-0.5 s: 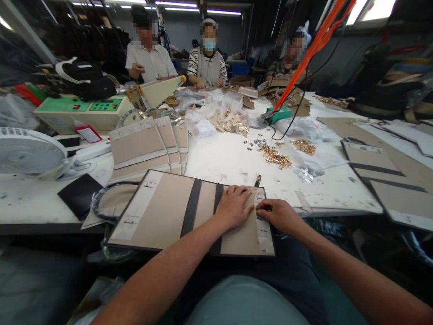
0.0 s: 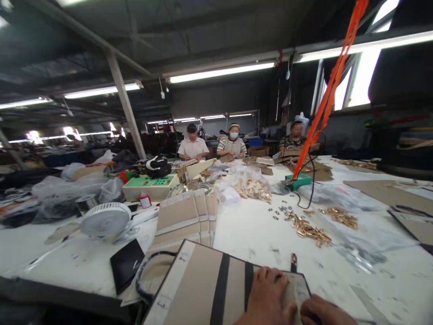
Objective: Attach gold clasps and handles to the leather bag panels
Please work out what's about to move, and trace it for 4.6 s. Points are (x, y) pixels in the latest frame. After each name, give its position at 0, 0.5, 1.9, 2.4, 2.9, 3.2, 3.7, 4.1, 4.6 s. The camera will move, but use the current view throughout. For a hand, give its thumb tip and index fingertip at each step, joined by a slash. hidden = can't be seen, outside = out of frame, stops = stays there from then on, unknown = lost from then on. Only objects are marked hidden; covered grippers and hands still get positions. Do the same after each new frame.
beige bag panel with black stripes and handles: (227, 291) (227, 296) (230, 301) (229, 300) (229, 299) (228, 301) (229, 297) (231, 295) (232, 291)
small silver washer plate: hidden hidden (320, 260) (295, 277) (296, 273) (297, 272) (302, 277) (301, 273) (304, 281)
left hand: (299, 315)/(291, 284) (299, 310)/(293, 281) (297, 298)/(293, 274) (298, 300)/(293, 274) (298, 299)/(293, 274) (297, 281)/(298, 273) (296, 278)/(297, 274) stops

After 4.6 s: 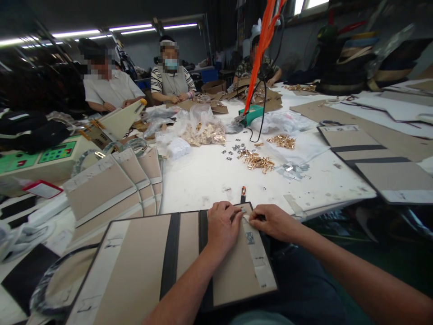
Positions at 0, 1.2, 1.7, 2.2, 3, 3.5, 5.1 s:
beige bag panel with black stripes and handles: (176, 258) (165, 250) (171, 255) (179, 261) (177, 261) (178, 263) (173, 252)

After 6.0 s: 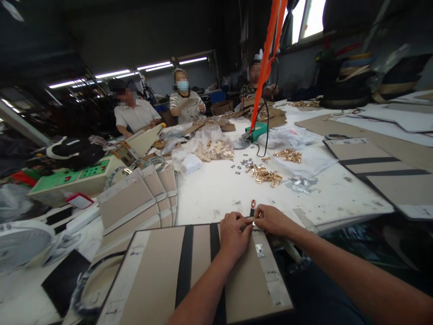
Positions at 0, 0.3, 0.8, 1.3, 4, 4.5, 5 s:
beige bag panel with black stripes and handles: (193, 273) (191, 256) (189, 255) (184, 260) hidden (193, 291) hidden
wooden-handled hand tool: hidden hidden hidden hidden hidden (236, 223) (257, 214)
left hand: (250, 228)/(254, 224) (247, 230)/(246, 221) (245, 234)/(237, 225) (246, 234)/(237, 232) unknown
right hand: (257, 224)/(257, 224) (258, 225)/(253, 225) (258, 226)/(254, 227) (258, 226)/(253, 226) (219, 215)/(234, 228) (238, 199)/(249, 217) (243, 220)/(254, 228)

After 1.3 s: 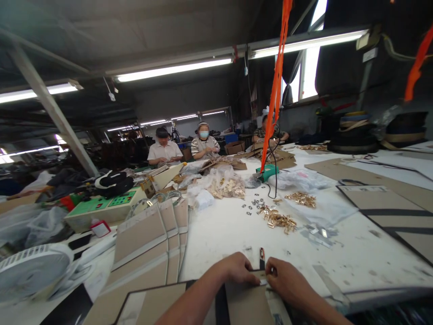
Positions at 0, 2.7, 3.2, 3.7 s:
beige bag panel with black stripes and handles: (193, 309) hidden outside hidden
wooden-handled hand tool: hidden hidden (249, 268) (272, 261)
right hand: (275, 278)/(269, 278) (233, 256)/(248, 273) (251, 240)/(262, 262) (256, 265)/(269, 278)

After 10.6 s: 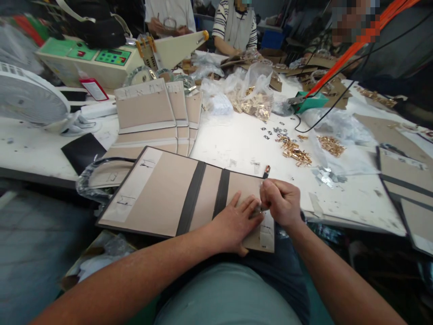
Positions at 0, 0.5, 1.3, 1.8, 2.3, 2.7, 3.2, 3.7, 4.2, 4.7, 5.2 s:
beige bag panel with black stripes and handles: (195, 199) (195, 201) (196, 202) (202, 195) (201, 203) (200, 201) (203, 197) (214, 199) (268, 246) (285, 251) hidden
square silver backing plate: (261, 209) (261, 209) (261, 209) (261, 209) (261, 209) (261, 209) (261, 209) (281, 204) (313, 186) (395, 138) hidden
small silver washer plate: (265, 186) (265, 186) (265, 186) (265, 186) (265, 186) (265, 186) (265, 186) (284, 177) hidden hidden hidden
wooden-handled hand tool: (265, 206) (277, 200) (285, 255) (285, 271) (280, 269) (279, 265) (280, 262) (301, 267) (333, 275) (391, 290) outside
left hand: (246, 254)/(264, 216) (245, 253)/(264, 216) (249, 253)/(265, 218) (238, 243)/(264, 216) (244, 249)/(266, 217) unknown
right hand: (271, 181)/(275, 206) (287, 181)/(288, 205) (282, 229)/(279, 247) (278, 224)/(265, 220) (277, 227)/(265, 217) (275, 228)/(262, 216) (273, 225)/(261, 218) (296, 233)/(277, 220) (361, 273)/(328, 268) outside/(375, 194) outside

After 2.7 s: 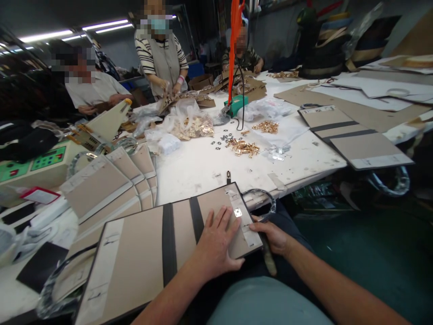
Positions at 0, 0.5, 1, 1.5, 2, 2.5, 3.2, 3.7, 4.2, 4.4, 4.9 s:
beige bag panel with black stripes and handles: (176, 246) (176, 240) (170, 243) (165, 278) (125, 292) (259, 192) (301, 234) (262, 221) (260, 220) (260, 214) (257, 218)
square silver backing plate: (238, 212) (238, 212) (235, 207) (229, 187) (217, 151) (208, 15) (227, 224) (217, 226) stops
small silver washer plate: (231, 192) (231, 192) (227, 183) hidden hidden hidden hidden hidden hidden hidden hidden
wooden-handled hand tool: (269, 257) (267, 254) (274, 251) (283, 246) (297, 238) (323, 200) (278, 165) (257, 184) (234, 205) (218, 214) (202, 222)
right hand: (250, 226)/(241, 220) (247, 224)/(240, 223) (249, 227)/(239, 222) (256, 245)/(255, 250) (289, 193)/(265, 171) (316, 134)/(294, 123) (266, 177)/(264, 174) (239, 188)/(241, 188) (228, 177)/(233, 187) (222, 180)/(232, 195) (198, 197)/(209, 216)

